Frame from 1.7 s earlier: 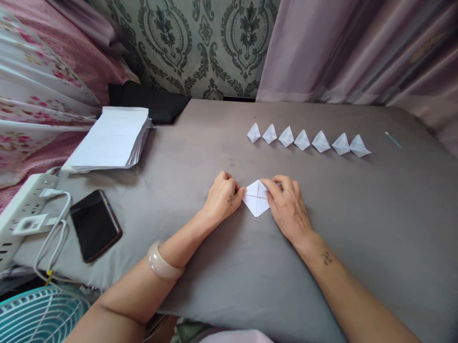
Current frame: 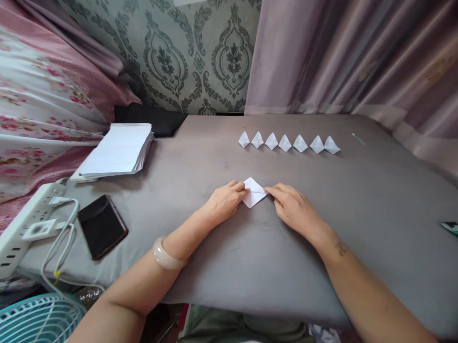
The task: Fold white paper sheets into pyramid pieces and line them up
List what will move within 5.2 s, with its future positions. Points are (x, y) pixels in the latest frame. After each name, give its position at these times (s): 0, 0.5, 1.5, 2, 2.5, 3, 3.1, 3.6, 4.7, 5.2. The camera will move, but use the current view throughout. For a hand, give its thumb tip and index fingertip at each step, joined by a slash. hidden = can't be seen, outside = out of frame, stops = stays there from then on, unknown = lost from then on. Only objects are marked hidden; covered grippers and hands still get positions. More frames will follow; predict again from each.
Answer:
white folded paper: (253, 192) (252, 192) (247, 191) (246, 191) (246, 192) (247, 191) (241, 191) (238, 172) (242, 187) (243, 185)
left hand: (238, 196)/(248, 195) (236, 197)/(251, 191) (234, 198)/(240, 193) (229, 197)/(232, 199) (239, 190)/(236, 193) (241, 179)/(235, 181) (237, 173)/(232, 174) (241, 182)/(238, 175) (234, 192)/(238, 193) (232, 187)/(231, 191)
right hand: (279, 198)/(263, 192) (276, 200)/(263, 197) (248, 203)/(246, 190) (248, 196)/(246, 189) (246, 186)/(248, 182) (246, 181)/(249, 179) (246, 179)/(249, 178) (244, 179)/(251, 176) (254, 193)/(247, 192) (255, 187)/(254, 193)

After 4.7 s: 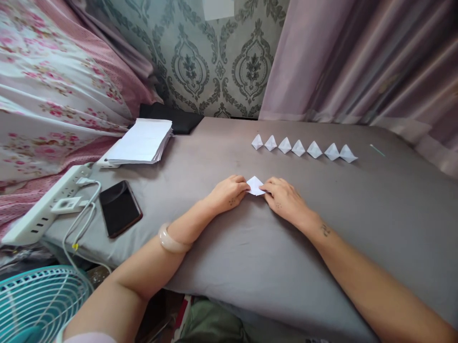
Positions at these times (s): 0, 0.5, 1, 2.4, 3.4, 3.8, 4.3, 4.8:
left hand: (246, 190)/(250, 192) (245, 185)/(243, 189) (244, 184)/(239, 188) (244, 187)/(257, 186) (242, 188)/(258, 189) (245, 187)/(260, 189) (249, 197)/(257, 191) (241, 193)/(255, 188)
right hand: (266, 193)/(259, 191) (267, 187)/(266, 193) (266, 186)/(270, 194) (263, 186)/(275, 193) (268, 188)/(274, 191) (272, 191)/(262, 189) (261, 194)/(259, 186) (261, 187)/(254, 182)

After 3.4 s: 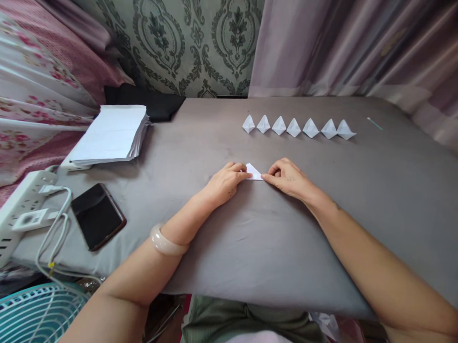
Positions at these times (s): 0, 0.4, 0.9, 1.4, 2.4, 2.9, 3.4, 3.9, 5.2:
white folded paper: (252, 172) (252, 173) (248, 171) (247, 169) (246, 172) (251, 174) (245, 152) (255, 174) (245, 155)
left hand: (236, 178)/(253, 177) (239, 177)/(254, 178) (244, 188)/(252, 180) (234, 184)/(249, 177) (233, 182)/(237, 183) (247, 172)/(243, 173) (239, 150)/(229, 142) (252, 165)/(249, 170) (244, 158)/(243, 162)
right hand: (264, 176)/(270, 179) (268, 179)/(257, 178) (257, 184)/(254, 174) (256, 176)/(248, 171) (258, 189)/(249, 178) (261, 192)/(250, 177) (260, 148)/(257, 148) (266, 153)/(267, 165) (256, 162)/(249, 160)

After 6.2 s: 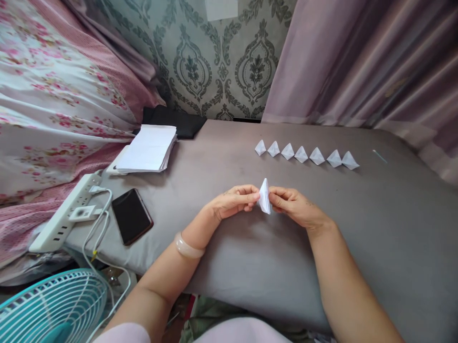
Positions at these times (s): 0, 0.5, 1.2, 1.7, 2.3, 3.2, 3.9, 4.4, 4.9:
white folded paper: (265, 197) (259, 196) (260, 184) (255, 185) (260, 181) (267, 193) (259, 195) stops
left hand: (261, 196)/(260, 199) (258, 197)/(251, 194) (261, 189)/(258, 173) (253, 177)/(252, 179) (257, 182)/(255, 183) (268, 200)/(262, 201) (252, 194)/(253, 191) (248, 197)/(255, 197) (254, 200)/(255, 200)
right hand: (269, 195)/(263, 203) (265, 194)/(263, 198) (265, 186)/(263, 181) (262, 184)/(256, 182) (274, 175)/(262, 180) (269, 181)/(268, 193) (264, 190)/(264, 191) (264, 193)/(258, 193) (269, 203)/(258, 198)

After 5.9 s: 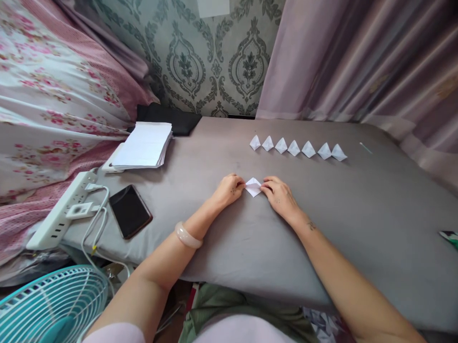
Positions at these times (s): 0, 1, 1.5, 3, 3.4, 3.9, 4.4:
left hand: (244, 185)/(246, 187) (246, 184)/(245, 187) (247, 183)/(244, 187) (245, 184)/(244, 187) (245, 183)/(243, 187) (244, 184)/(249, 181) (245, 187)/(256, 186)
right hand: (262, 187)/(259, 189) (260, 183)/(262, 188) (285, 167)/(283, 170) (264, 185)/(263, 189) (264, 185)/(264, 190) (263, 184)/(265, 190) (268, 187)/(259, 183)

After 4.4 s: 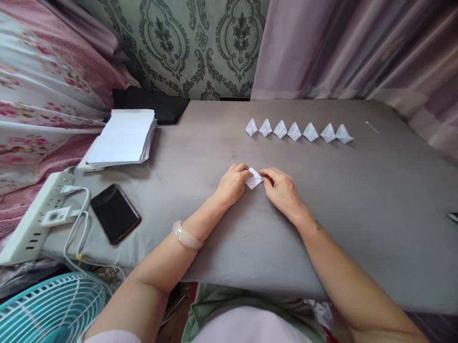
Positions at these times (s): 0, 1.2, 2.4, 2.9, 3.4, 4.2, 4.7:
white folded paper: (253, 178) (250, 178) (250, 190) (256, 166) (252, 172) stops
left hand: (242, 178)/(254, 177) (241, 175)/(240, 177) (250, 177)/(247, 168) (257, 177)/(250, 172) (246, 172)/(247, 174) (242, 177)/(244, 178) (242, 175)/(241, 177)
right hand: (267, 177)/(257, 174) (248, 189)/(249, 175) (252, 184)/(251, 181) (260, 169)/(263, 167) (259, 173)/(257, 172) (259, 177)/(257, 179) (259, 174)/(262, 179)

